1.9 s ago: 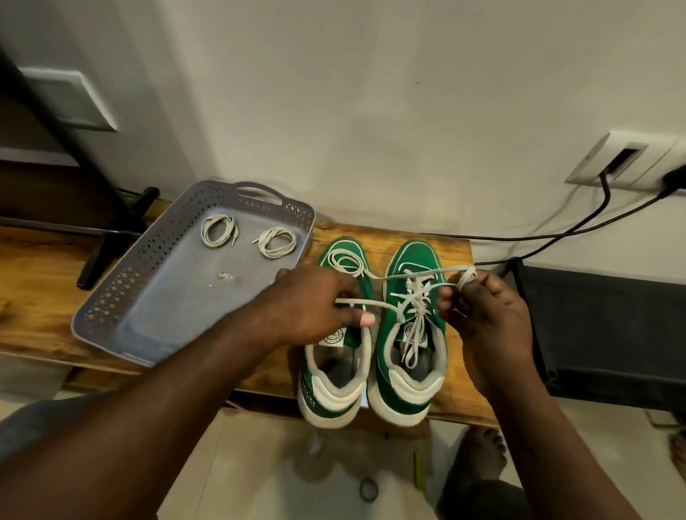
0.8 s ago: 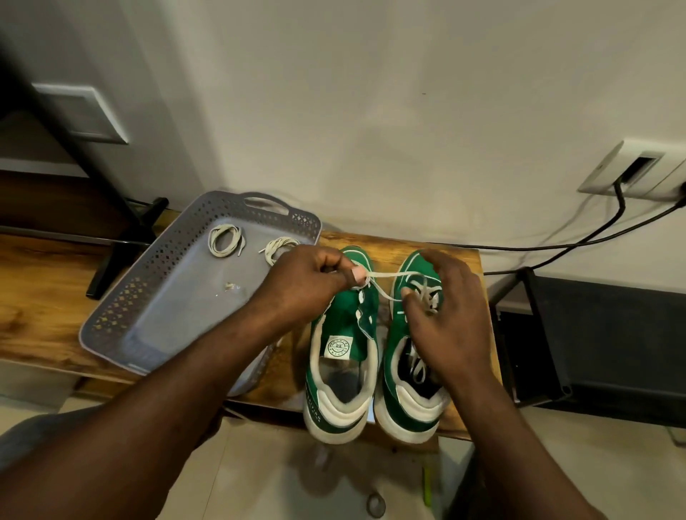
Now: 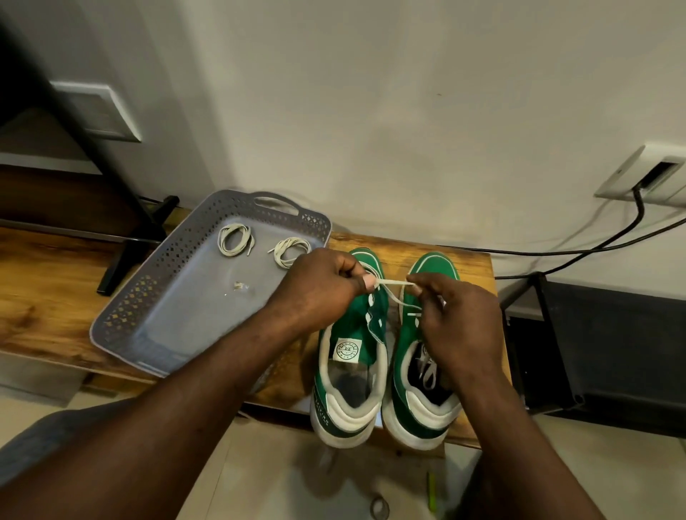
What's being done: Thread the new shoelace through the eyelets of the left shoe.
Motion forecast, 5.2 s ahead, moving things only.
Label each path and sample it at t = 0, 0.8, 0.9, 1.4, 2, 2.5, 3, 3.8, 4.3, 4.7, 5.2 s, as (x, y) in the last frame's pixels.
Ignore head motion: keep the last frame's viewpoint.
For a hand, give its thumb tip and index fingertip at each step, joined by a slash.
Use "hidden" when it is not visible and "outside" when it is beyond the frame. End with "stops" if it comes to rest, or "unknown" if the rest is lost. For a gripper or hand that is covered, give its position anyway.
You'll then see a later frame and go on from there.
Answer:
green sneaker with white tongue label: (349, 352) (354, 352) (354, 352) (355, 353) (344, 374) (344, 373) (345, 378) (346, 380) stops
long white shoelace: (388, 283) (398, 293) (403, 282) (392, 273) (389, 279) (382, 277) (378, 279) (377, 281) stops
left hand: (373, 277)/(371, 290) (358, 305)/(372, 282) (364, 300)/(401, 256) (395, 314)/(373, 301) (359, 314)/(371, 317) (361, 321)/(370, 323) (365, 321)/(370, 323) (365, 322)/(376, 313) (368, 316)/(373, 317) (368, 317)/(374, 318) (367, 322)/(378, 325)
right hand: (419, 287)/(412, 267) (417, 295)/(411, 295) (423, 289)/(418, 292) (416, 296)/(410, 289) (414, 301)/(400, 293) (396, 306)/(392, 308) (398, 316)/(387, 312) (386, 315)/(384, 311) (393, 316)/(387, 318) stops

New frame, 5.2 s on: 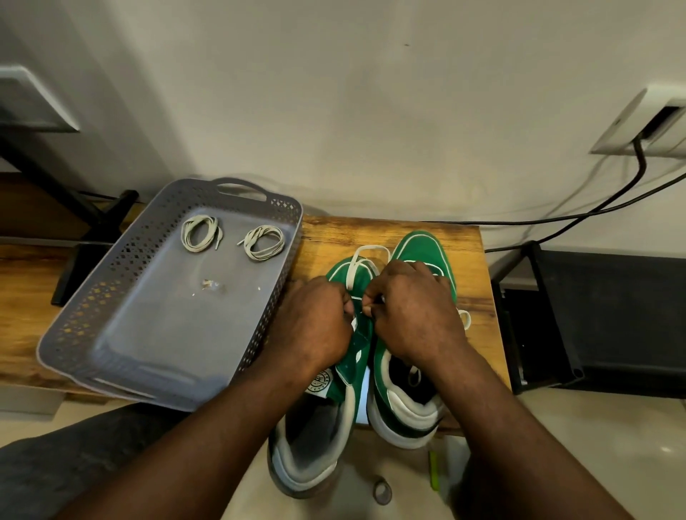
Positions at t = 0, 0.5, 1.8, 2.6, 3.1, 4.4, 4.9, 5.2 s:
green sneaker with white tongue label: (326, 382) (325, 383) (326, 375) (320, 377) (334, 378) stops
long white shoelace: (356, 271) (353, 274) (333, 287) (333, 271) (328, 293) (335, 301) (336, 301) (330, 302)
left hand: (345, 313)/(357, 316) (344, 314)/(347, 305) (316, 282)/(326, 268) (329, 320)/(323, 290) (320, 308)/(319, 301) (329, 327)/(328, 311) (323, 325)/(327, 311) (323, 321)/(322, 308)
right hand: (372, 306)/(364, 302) (353, 306)/(360, 300) (336, 302)/(337, 284) (335, 259)/(325, 269) (335, 292)/(335, 298) (335, 309)/(351, 292) (348, 308)/(355, 297) (342, 301)/(349, 297)

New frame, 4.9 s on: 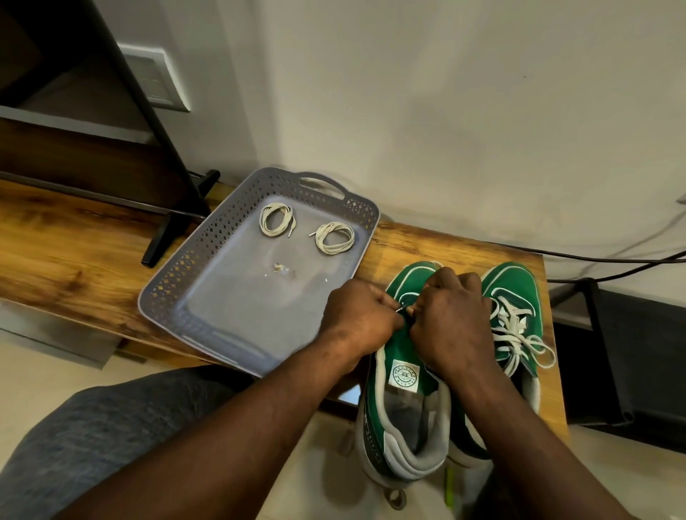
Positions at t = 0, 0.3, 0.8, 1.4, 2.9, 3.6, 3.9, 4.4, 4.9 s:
green sneaker with tied laces: (507, 359) (507, 359) (507, 359) (507, 359) (507, 359) (507, 359) (507, 359) (507, 359) (540, 385)
long white shoelace: (405, 305) (403, 304) (406, 306) (414, 306) (412, 299) (417, 300) (415, 301) (422, 298) (430, 300)
left hand: (396, 325)/(402, 313) (396, 321)/(397, 309) (402, 330)/(398, 311) (396, 287)/(399, 291) (398, 297)/(385, 290) (405, 277)/(390, 272) (406, 298)/(388, 293) (420, 298)/(392, 289) (400, 307)/(406, 283)
right hand: (418, 313)/(424, 304) (414, 305)/(419, 303) (416, 312)/(421, 307) (403, 331)/(420, 279) (403, 321)/(423, 273) (405, 319)/(422, 275) (410, 319)/(424, 273) (414, 306)/(435, 265) (474, 336)/(489, 286)

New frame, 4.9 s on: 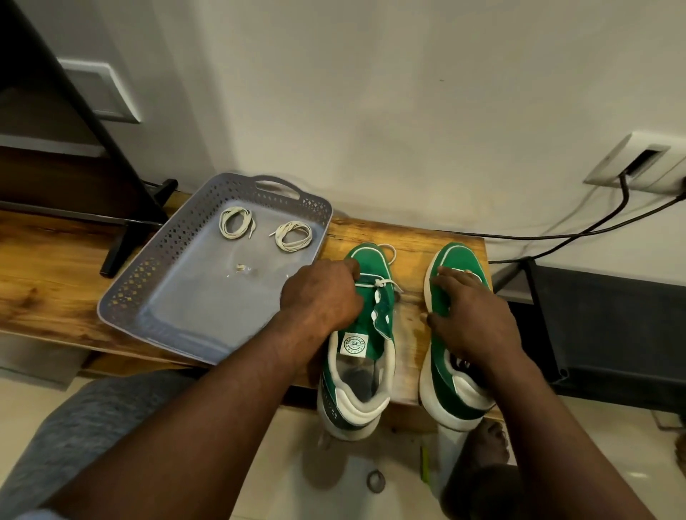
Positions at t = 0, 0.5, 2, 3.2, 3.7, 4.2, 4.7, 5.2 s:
long white shoelace: (381, 283) (382, 283) (380, 287) (378, 284) (393, 275) (424, 249) (401, 298) (397, 290)
left hand: (354, 292)/(358, 270) (354, 287)/(366, 263) (354, 291)/(364, 272) (344, 289)/(352, 274) (351, 271)/(352, 265) (381, 278)/(383, 274) (393, 276)/(393, 279) (392, 277)/(391, 276)
right hand: (421, 312)/(432, 267) (394, 302)/(394, 274) (395, 270)/(401, 251) (396, 282)/(397, 278) (429, 254)/(429, 247) (478, 225)/(476, 212) (408, 257)/(406, 252) (391, 294)/(390, 291)

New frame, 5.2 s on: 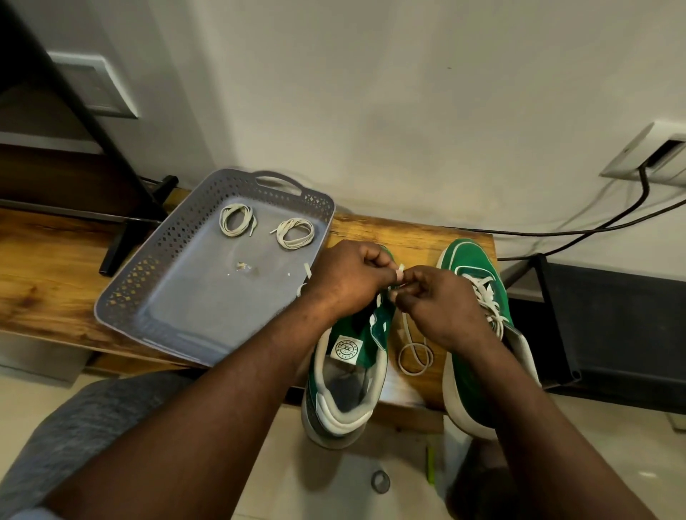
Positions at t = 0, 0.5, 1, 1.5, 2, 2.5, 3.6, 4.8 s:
long white shoelace: (401, 289) (397, 287) (412, 284) (425, 262) (412, 274) (413, 257) (431, 251) (434, 257)
left hand: (396, 276)/(395, 276) (366, 285)/(386, 283) (403, 271)/(404, 282) (419, 249)/(420, 273) (412, 256)/(418, 264) (381, 262)/(381, 268) (423, 251)/(427, 242) (425, 259)/(425, 249)
right hand: (395, 294)/(394, 290) (401, 284)/(401, 280) (430, 262)/(431, 251) (451, 249)/(453, 239) (458, 243)/(468, 218) (458, 232)/(452, 259) (450, 246)/(435, 257) (448, 259)/(439, 267)

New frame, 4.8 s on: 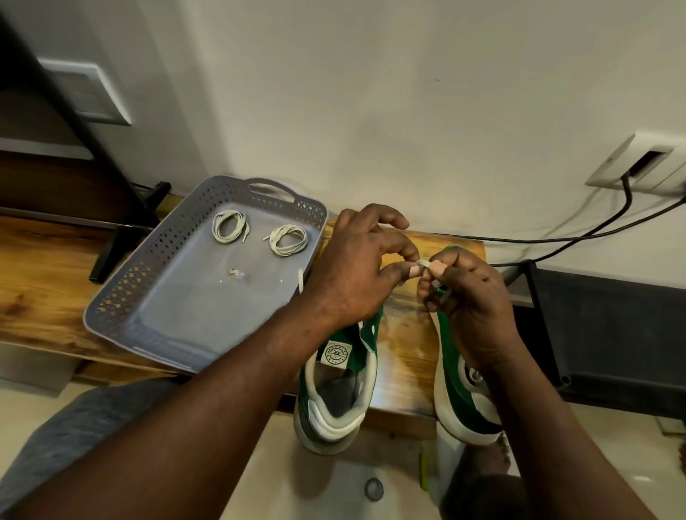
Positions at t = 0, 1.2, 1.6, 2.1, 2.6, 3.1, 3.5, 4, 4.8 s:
long white shoelace: (423, 265) (387, 285) (378, 264) (367, 288) (354, 288) (351, 285) (345, 287) (318, 150) hidden
left hand: (415, 266)/(416, 256) (392, 288)/(395, 283) (367, 249)/(365, 248) (324, 277)/(329, 259) (325, 283)/(323, 289) (321, 271)/(331, 280) (317, 220)/(335, 222) outside unknown
right hand: (438, 267)/(428, 274) (401, 279)/(395, 307) (448, 256)/(437, 277) (435, 252)/(427, 266) (353, 306)/(359, 314) (352, 311)/(356, 317) (389, 277)/(391, 295) outside unknown

